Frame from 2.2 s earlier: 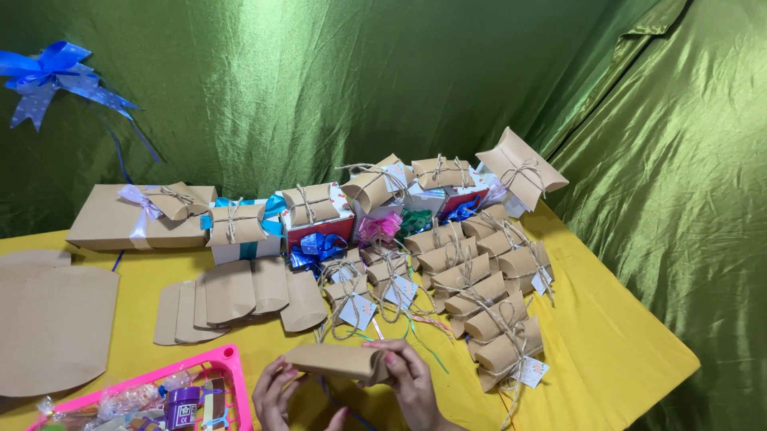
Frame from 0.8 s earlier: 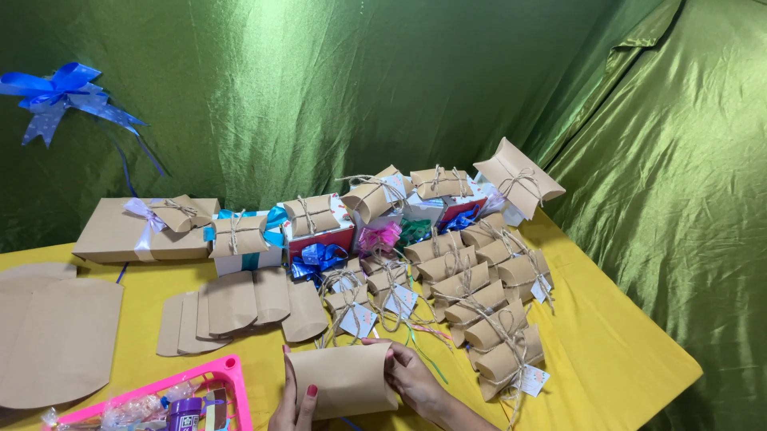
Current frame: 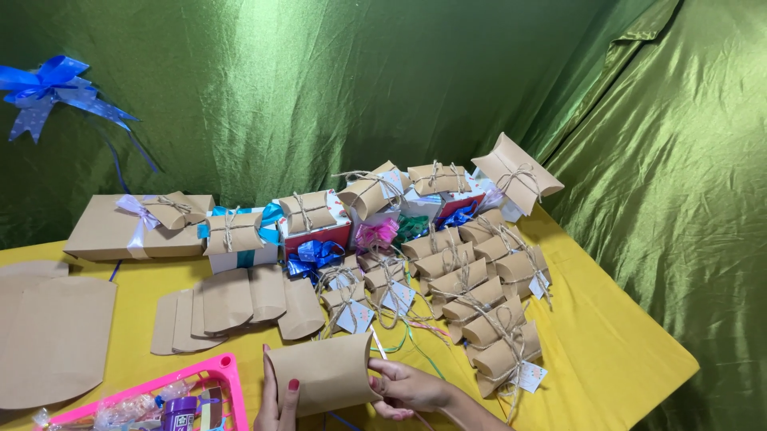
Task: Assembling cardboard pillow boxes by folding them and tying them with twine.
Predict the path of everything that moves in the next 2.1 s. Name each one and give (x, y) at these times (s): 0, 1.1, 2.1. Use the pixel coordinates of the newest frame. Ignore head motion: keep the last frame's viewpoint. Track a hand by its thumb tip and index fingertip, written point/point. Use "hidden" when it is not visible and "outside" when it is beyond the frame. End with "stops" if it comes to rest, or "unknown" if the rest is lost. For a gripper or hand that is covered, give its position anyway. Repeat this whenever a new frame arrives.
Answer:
large kraft cardboard pillow box: (321, 374) (317, 354) (318, 354)
right hand: (372, 382)/(345, 369) (382, 348)/(384, 369) (377, 356)/(391, 377)

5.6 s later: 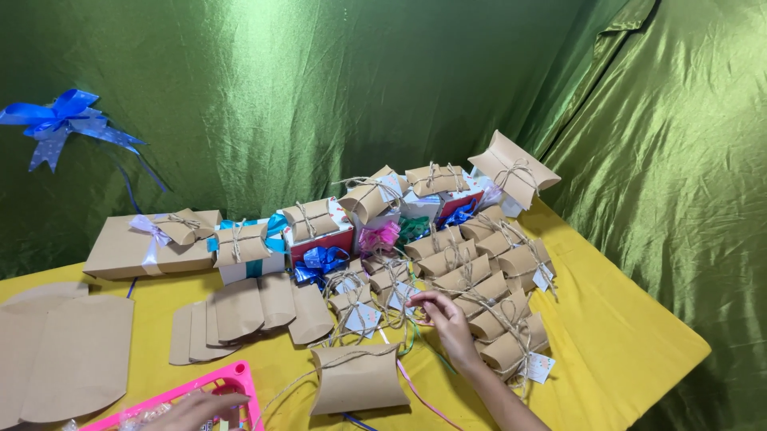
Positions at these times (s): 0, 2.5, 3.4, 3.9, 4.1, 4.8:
large kraft cardboard pillow box: (357, 378) (357, 378) (357, 378) (367, 384) (382, 370) (363, 401)
length of jute twine: (342, 358) (389, 381) (389, 347) (408, 354) (413, 356) (410, 330)
left hand: outside/(251, 400) (273, 416)/(256, 394) (397, 328)/(398, 334) (401, 347)/(410, 349) (397, 347)/(409, 349) (412, 284)/(421, 289)
right hand: (425, 303)/(413, 300) (430, 311)/(427, 304) (396, 353)/(395, 364) (355, 400)/(356, 349) (363, 384)/(373, 321) outside/(351, 364)

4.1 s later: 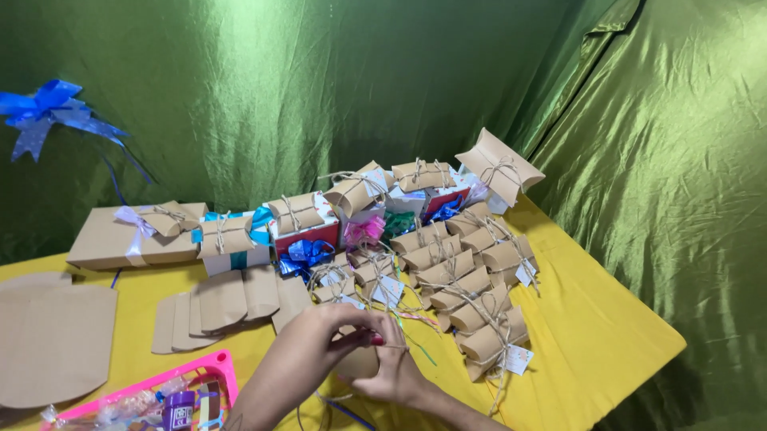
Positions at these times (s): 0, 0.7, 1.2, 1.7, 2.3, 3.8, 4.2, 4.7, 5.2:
large kraft cardboard pillow box: (356, 363) (336, 394) (332, 392) (343, 390) (335, 397) (340, 386) stops
length of jute twine: (386, 348) (379, 321) (368, 311) (385, 295) (378, 330) (350, 367) (351, 369) (345, 345) (342, 388)
left hand: (370, 340)/(382, 342) (382, 276)/(391, 281) (350, 259)/(365, 261) (375, 226)/(391, 237) (377, 265)/(389, 269) (337, 369)/(346, 353) (329, 373)/(344, 357) (303, 379)/(311, 354) outside/(218, 426)
right hand: (339, 377)/(351, 315) outside/(328, 358) outside/(310, 393) (351, 429)/(320, 399) outside/(332, 391) (359, 375)/(359, 361) (361, 373)/(356, 370) (384, 331)/(377, 339) (461, 336)/(464, 338)

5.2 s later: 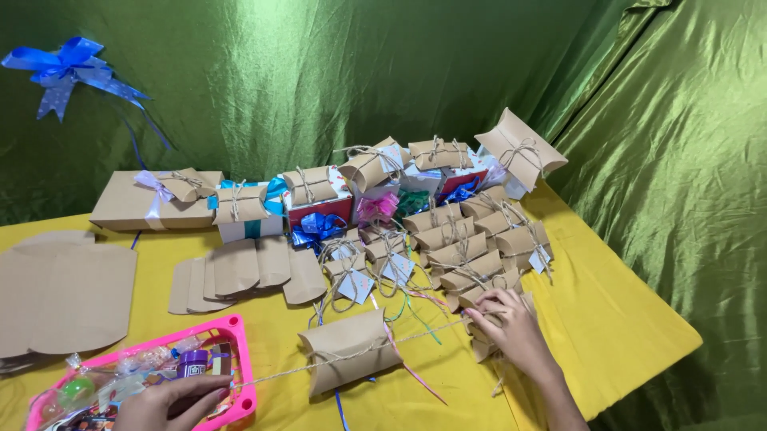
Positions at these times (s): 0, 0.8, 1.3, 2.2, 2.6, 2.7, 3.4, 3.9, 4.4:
large kraft cardboard pillow box: (350, 351) (356, 348) (354, 336) (356, 336) (350, 329) (347, 328) (346, 340) (357, 347) (363, 336)
length of jute twine: (350, 356) (356, 345) (356, 339) (360, 343) (357, 346) (349, 339) (343, 345) (357, 353) (358, 346)
left hand: (223, 400)/(231, 382) (338, 387)/(315, 353) (326, 372)/(314, 352) (310, 368)/(315, 394) (319, 333)/(328, 328) (317, 313)/(327, 310) (304, 316)/(295, 335) (324, 325)/(325, 344) (303, 321)/(314, 333)
right hand: (470, 314)/(473, 317) (382, 368)/(391, 326) (395, 342)/(395, 319) (410, 322)/(417, 331) (371, 391)/(366, 376) (368, 390)/(375, 378) (392, 378)/(410, 381) (393, 361)/(404, 372) (391, 366)/(405, 372)

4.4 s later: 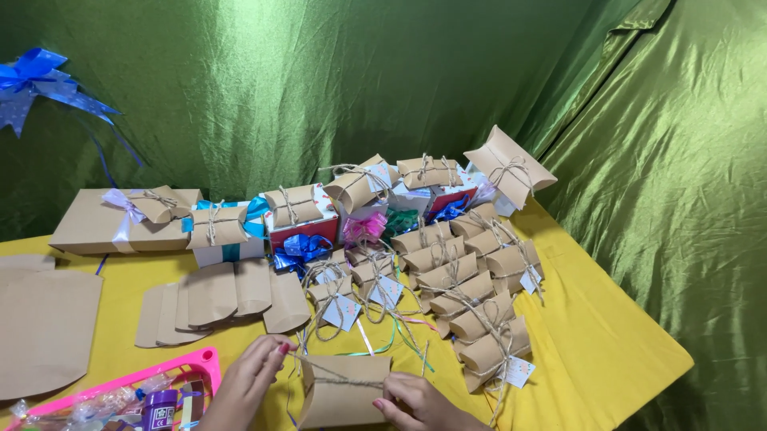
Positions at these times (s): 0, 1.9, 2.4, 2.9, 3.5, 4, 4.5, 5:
large kraft cardboard pillow box: (344, 389) (316, 375) stops
length of jute twine: (342, 380) (324, 368) (325, 371) (281, 363) (322, 332) (327, 350) (329, 350) (318, 326)
small white gift tag: hidden hidden hidden (321, 370) (345, 338) (352, 345) (344, 342) (339, 342)
left hand: (282, 353)/(295, 364) (292, 349)/(301, 338) (291, 340)/(292, 348) (274, 321)/(280, 316) (313, 325)/(318, 332) (307, 368)/(327, 345) (315, 369)/(309, 343) (332, 341)/(312, 320)

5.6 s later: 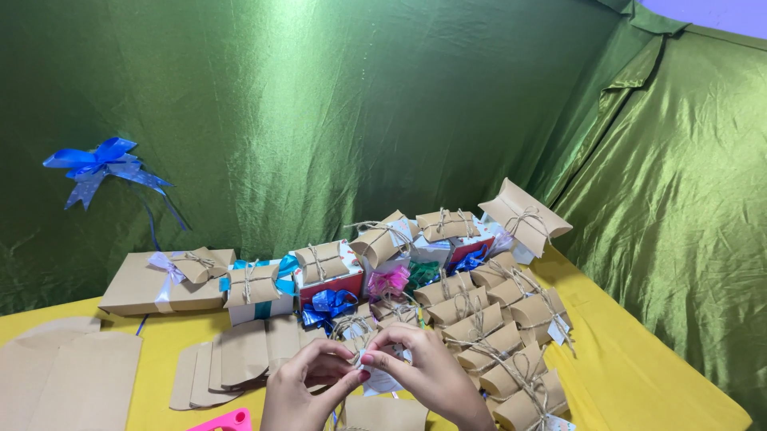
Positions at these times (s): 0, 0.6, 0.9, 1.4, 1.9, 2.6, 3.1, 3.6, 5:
length of jute twine: (352, 369) (344, 394) (347, 410) (350, 421) (352, 428) (349, 430) (353, 395) (357, 400) (360, 413)
small white gift tag: (379, 376) (368, 400) (368, 417) (369, 427) outside outside (371, 405) (375, 408) (378, 421)
left hand: (367, 375)/(352, 363) (354, 395)/(347, 387) (357, 412)/(352, 405) (346, 424)/(351, 415) outside/(353, 426) outside/(354, 428) (356, 396)/(360, 396) (360, 404)/(356, 393) (361, 422)/(360, 411)
right hand: (362, 355)/(365, 362) (358, 377)/(357, 383) (361, 394)/(360, 403) (362, 411)/(359, 414) (363, 414)/(362, 416) (359, 429)/(355, 420) (362, 391)/(359, 389) (362, 393)/(362, 390) (367, 407)/(367, 403)

